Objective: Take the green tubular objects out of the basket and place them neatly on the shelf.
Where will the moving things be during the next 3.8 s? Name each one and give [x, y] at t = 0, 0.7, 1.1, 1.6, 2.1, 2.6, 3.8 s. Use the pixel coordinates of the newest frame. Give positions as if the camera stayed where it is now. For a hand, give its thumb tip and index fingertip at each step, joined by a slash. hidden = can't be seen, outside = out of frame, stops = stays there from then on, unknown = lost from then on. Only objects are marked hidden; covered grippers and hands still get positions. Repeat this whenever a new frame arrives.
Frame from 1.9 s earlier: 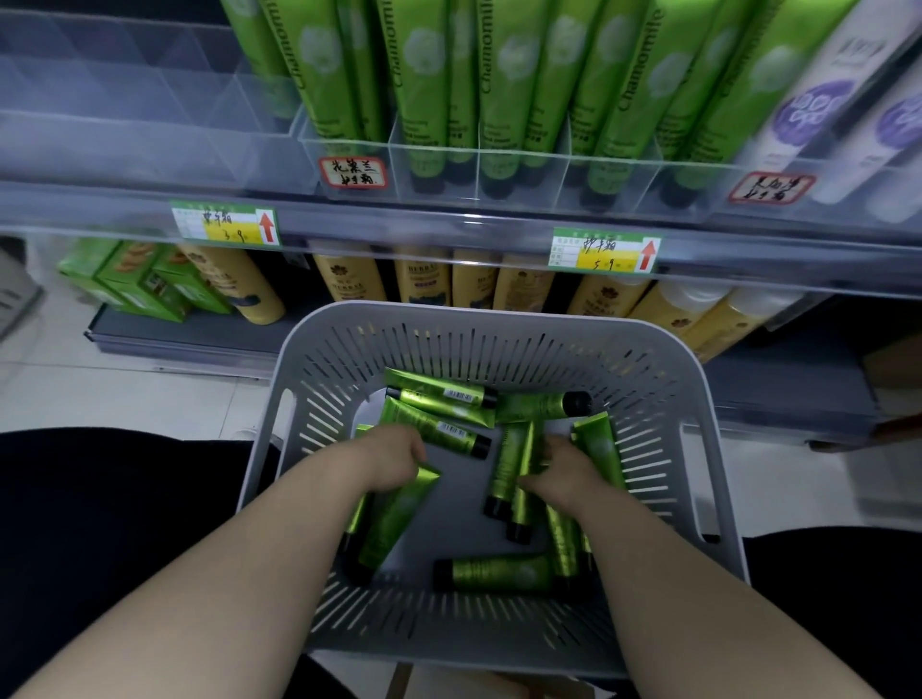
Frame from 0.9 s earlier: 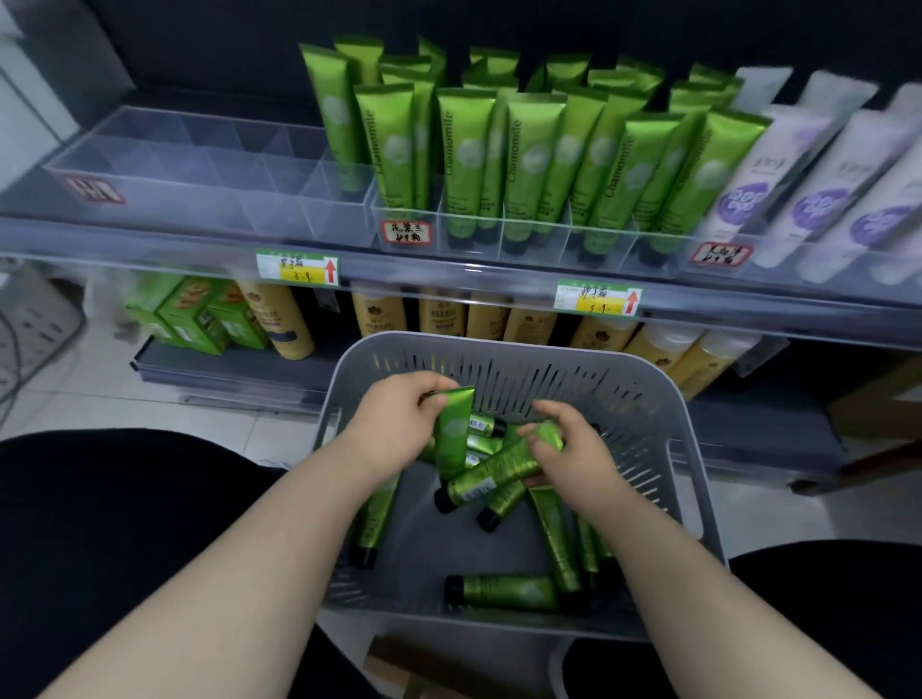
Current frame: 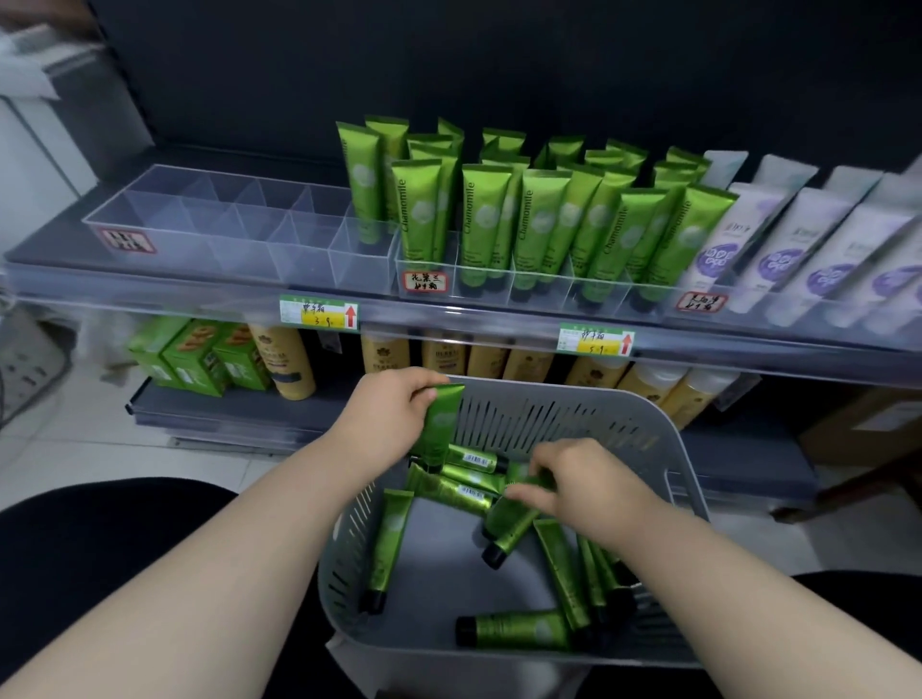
green hand cream tube: [436, 425] [346, 215] [274, 110] [277, 139] [285, 151] [307, 176] [307, 176]
green hand cream tube: [511, 504] [416, 179] outside [310, 84] [333, 166] stops
left hand: [431, 384]/[448, 370] [318, 143]/[338, 121] [234, 41]/[259, 19] [234, 82]/[243, 58] [246, 97]/[257, 76] [265, 139]/[292, 96] [431, 385]/[425, 318]
right hand: [503, 483]/[531, 474] [452, 91]/[437, 109] outside [289, 4]/[321, 38] [318, 111]/[333, 119] [311, 71]/[322, 59] [472, 362]/[464, 275]

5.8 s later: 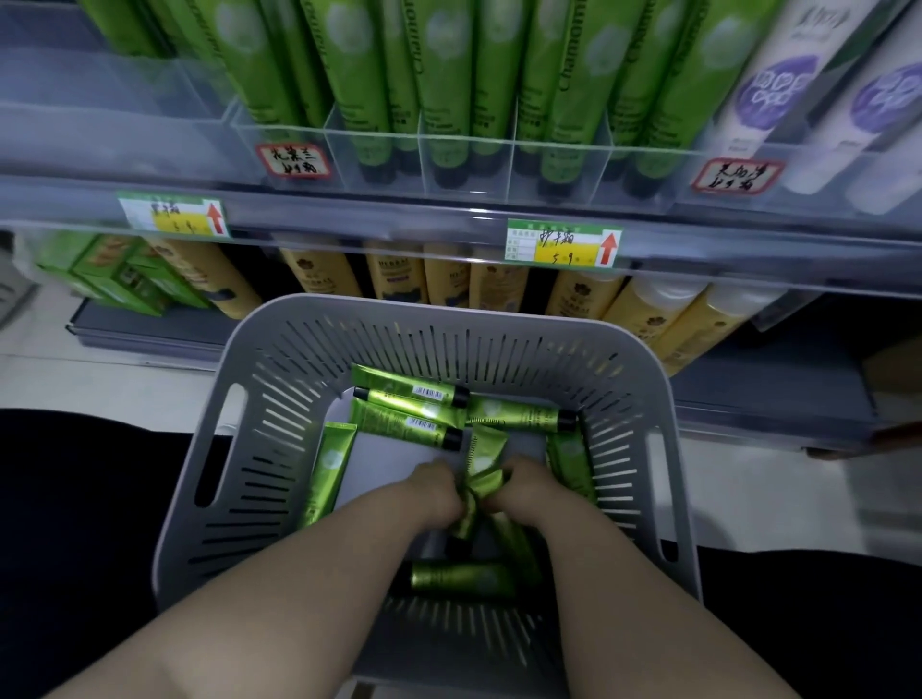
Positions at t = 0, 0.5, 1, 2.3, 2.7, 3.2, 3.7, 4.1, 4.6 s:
green hand cream tube: [477, 476] [445, 453] [201, 273] outside outside outside stops
green hand cream tube: [509, 533] [482, 504] [339, 351] outside outside outside stops
left hand: [465, 502]/[458, 489] [445, 456]/[441, 452] [240, 189]/[243, 178] outside outside outside outside [134, 109]/[187, 15] [367, 407]/[409, 359]
right hand: [474, 497]/[474, 492] [461, 475]/[454, 450] [317, 295]/[311, 262] outside outside outside outside [143, 76]/outside [500, 456]/[523, 404]

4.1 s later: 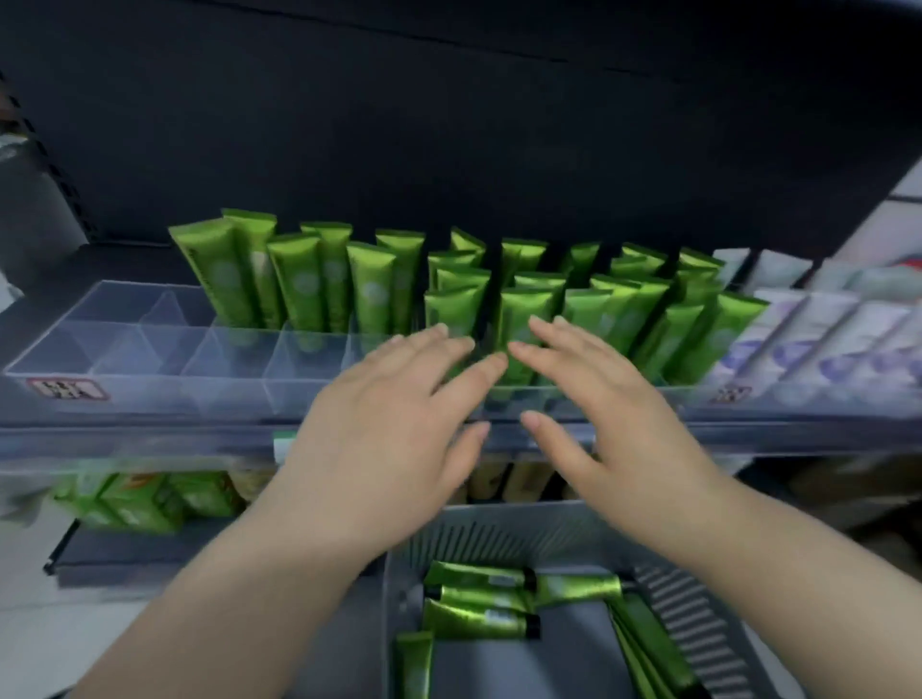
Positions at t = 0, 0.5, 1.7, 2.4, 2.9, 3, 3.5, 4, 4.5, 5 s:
green hand cream tube: [413, 669] [413, 669] outside [508, 554] [345, 446] [279, 412] [70, 257] [65, 215] [145, 281] [165, 280]
green hand cream tube: [480, 621] [480, 621] [526, 642] [583, 597] [455, 461] [409, 412] [160, 143] [130, 146] [171, 234] [184, 242]
left hand: [483, 426]/[488, 359] [533, 613]/[548, 557] [438, 650]/[430, 640] [511, 518]/[508, 497] [345, 389]/[347, 374] [265, 353]/[261, 325] outside [3, 150]/outside [114, 233]/[104, 216] [100, 234]/[116, 203]
right hand: [509, 412]/[492, 335] [624, 638]/[620, 580] [528, 661]/[539, 626] [557, 572]/[561, 590] [449, 426]/[448, 413] [399, 380]/[400, 351] [159, 106]/[172, 78] [120, 113]/[145, 118] [175, 198]/[185, 203] [172, 188]/[161, 190]

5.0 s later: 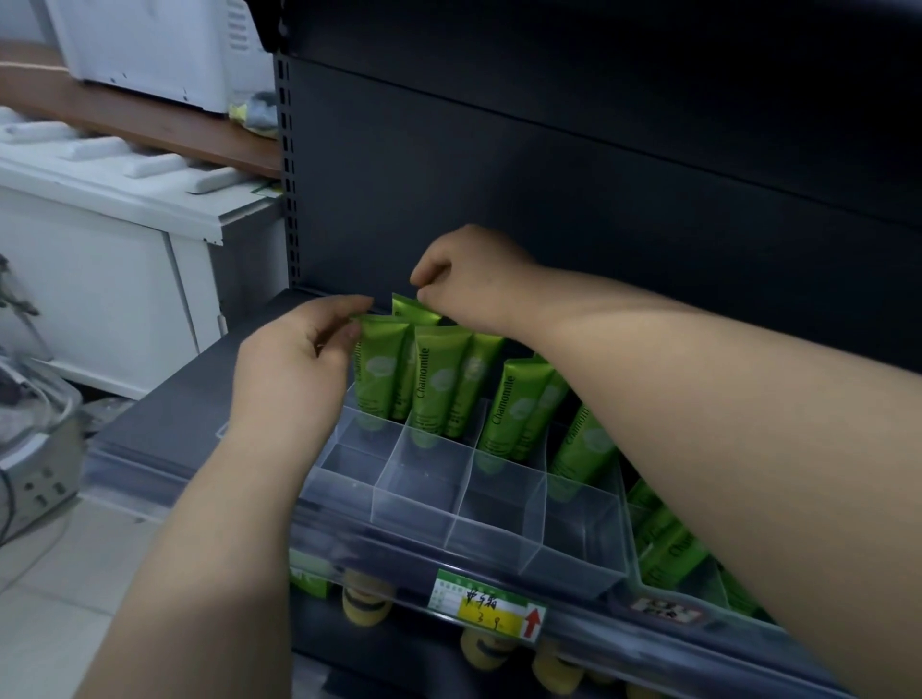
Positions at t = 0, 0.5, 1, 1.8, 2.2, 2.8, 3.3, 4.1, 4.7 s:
green hand cream tube: outside outside outside outside outside outside outside outside [505, 628]
left hand: [352, 319]/[376, 292] [395, 322]/[402, 276] [558, 510]/[553, 460] outside outside outside outside outside [499, 523]/[528, 556]
right hand: [423, 282]/[408, 279] [472, 305]/[447, 277] [597, 452]/[555, 394] outside outside outside outside outside [614, 686]/[636, 627]

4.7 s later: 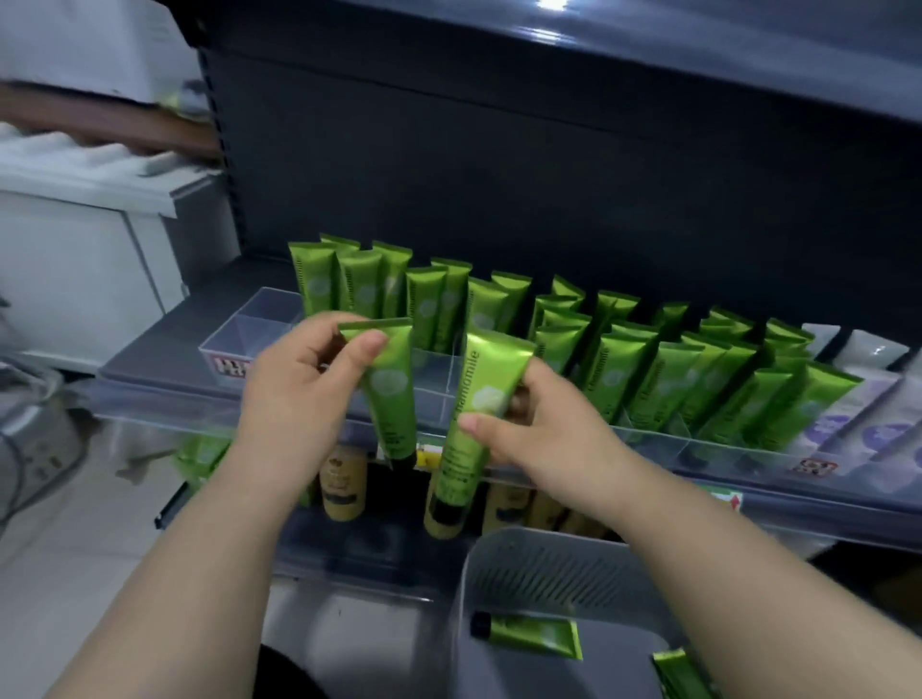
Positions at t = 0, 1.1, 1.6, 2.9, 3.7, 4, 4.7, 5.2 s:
green hand cream tube: [389, 389] [240, 244] [268, 287] stops
green hand cream tube: [475, 425] [270, 189] [293, 273] [286, 255] stops
green hand cream tube: [527, 634] [527, 634] [527, 634] [527, 634] [527, 634] [527, 634] [531, 631] [521, 659]
left hand: [376, 327]/[388, 333] [214, 184]/[220, 184] [250, 238]/[261, 234] [472, 522]/[485, 470] [552, 664]/[565, 606] [554, 672]/[564, 620] [521, 639]/[526, 593] [501, 680]/[507, 637]
right hand: [453, 411]/[465, 382] [253, 159]/[267, 157] [281, 221]/[280, 227] [556, 494]/[529, 431] outside outside outside/[673, 655] outside

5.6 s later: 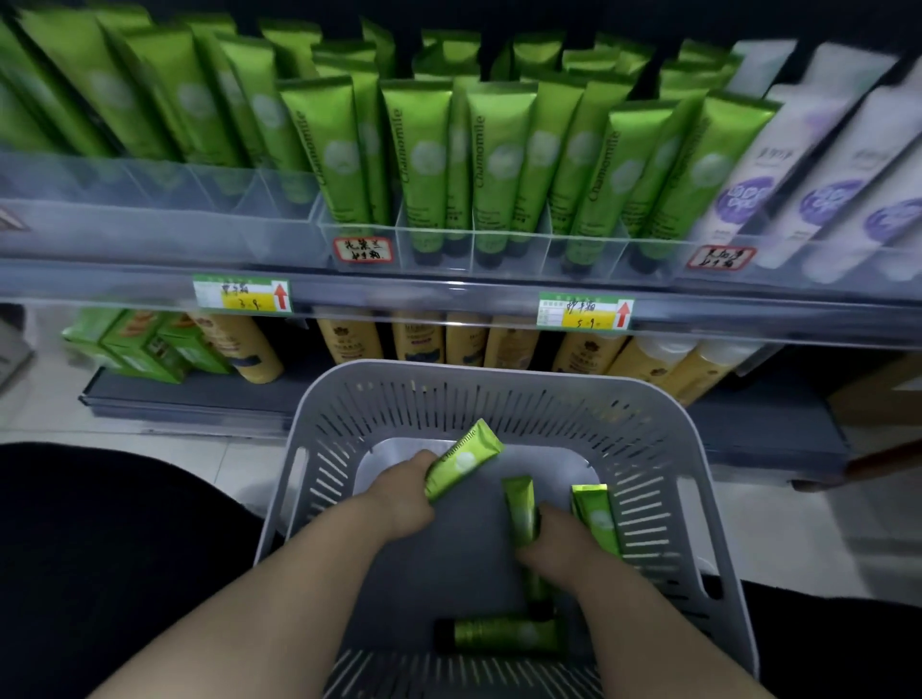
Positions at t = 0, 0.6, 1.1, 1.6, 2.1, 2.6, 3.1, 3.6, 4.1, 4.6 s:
green hand cream tube: [457, 463] [440, 469] [346, 359] [173, 104] [56, 81] [98, 55] [131, 78] [188, 133] stops
green hand cream tube: [526, 536] [505, 505] [474, 390] [277, 98] outside [154, 5] [205, 86] [251, 139] [266, 137] [266, 137]
left hand: [433, 506]/[442, 462] [454, 504]/[433, 472] [362, 366]/[356, 324] [194, 107]/[133, 25] [72, 81]/[67, 68] [114, 53]/[79, 21] [160, 85]/[103, 35] [206, 124]/[163, 52] [131, 90]/[107, 0] [283, 323]/[289, 243]
right hand: [522, 548]/[526, 538] [488, 505]/[506, 500] [462, 369]/[467, 374] [272, 87]/[264, 72] outside outside [183, 43]/[199, 22] [230, 80]/[241, 68] [206, 10]/outside [308, 242]/[274, 193]

